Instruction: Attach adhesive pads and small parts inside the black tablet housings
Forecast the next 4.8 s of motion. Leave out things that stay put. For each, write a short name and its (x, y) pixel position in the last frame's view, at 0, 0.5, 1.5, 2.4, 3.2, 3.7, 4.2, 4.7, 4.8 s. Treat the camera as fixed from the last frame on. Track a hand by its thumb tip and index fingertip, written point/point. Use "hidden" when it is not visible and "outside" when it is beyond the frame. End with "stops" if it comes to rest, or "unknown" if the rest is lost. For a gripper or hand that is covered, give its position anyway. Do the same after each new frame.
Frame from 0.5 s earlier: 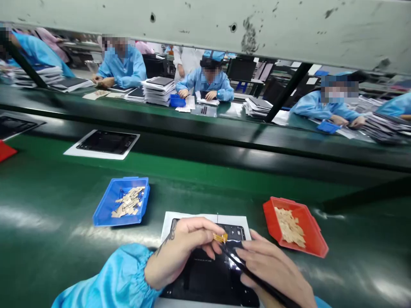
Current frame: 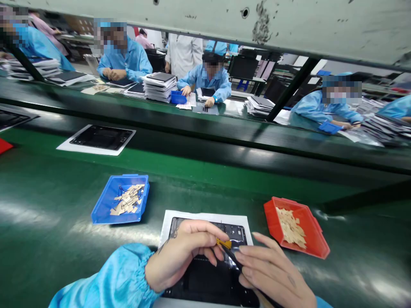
black tweezers: (250, 277) (266, 227) (238, 197) (268, 201) (287, 201) (277, 204) (237, 214) (230, 215) (227, 217)
black tablet housing: (207, 269) (207, 269) (209, 265) (200, 267) (207, 206) (215, 238) (228, 289) stops
white protective sheet: (205, 265) (205, 265) (209, 269) (198, 271) (207, 211) (212, 240) (220, 282) stops
small adhesive-backed flex part: (225, 244) (223, 229) (220, 210) (243, 210) (259, 212) (252, 215) (219, 230) (213, 229) (212, 232)
left hand: (218, 238)/(228, 239) (195, 253)/(201, 251) (181, 214)/(187, 212) (200, 223)/(199, 214) (186, 208)/(188, 193) unknown
right hand: (239, 274)/(237, 266) (255, 233)/(254, 233) (231, 197)/(235, 198) (263, 196)/(264, 197) (276, 198)/(276, 198) (270, 200)/(272, 200) (232, 211)/(233, 207) (225, 213)/(227, 210) (223, 214)/(225, 212)

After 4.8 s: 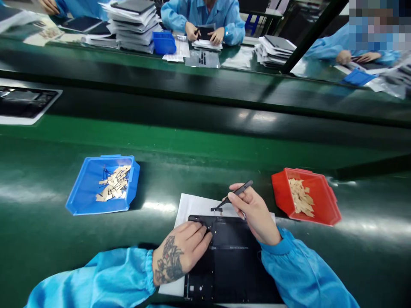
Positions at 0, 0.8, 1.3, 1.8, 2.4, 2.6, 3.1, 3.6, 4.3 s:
black tweezers: (234, 194) (227, 201) (227, 205) (225, 206) (225, 206) (225, 205) (225, 206) (225, 207) (235, 211)
small adhesive-backed flex part: (216, 210) (208, 215) (206, 219) stops
left hand: (204, 241)/(213, 233) (200, 232)/(208, 226) (200, 236)/(208, 230) (199, 236)/(206, 230) (198, 236)/(205, 230) (198, 236)/(205, 230) (199, 234)/(202, 223) (201, 232)/(202, 218) (201, 231)/(202, 218)
right hand: (229, 192)/(231, 188) (219, 201)/(222, 199) (218, 208)/(220, 206) (215, 208)/(218, 206) (215, 208)/(218, 207) (215, 208)/(218, 207) (215, 208)/(217, 207) (215, 210)/(217, 209) (228, 209)/(228, 207)

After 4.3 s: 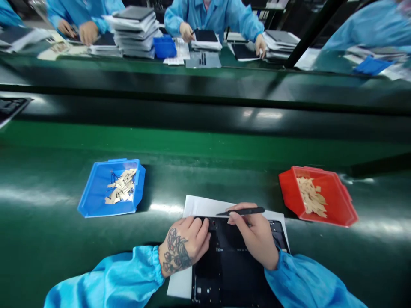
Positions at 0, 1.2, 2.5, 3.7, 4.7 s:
black tweezers: (241, 211) (240, 211) (240, 214) (242, 220) (243, 210)
right hand: (234, 210)/(234, 208) (228, 213)/(231, 212) (228, 215)/(229, 215) (229, 219)/(232, 216) (232, 211)/(233, 209)

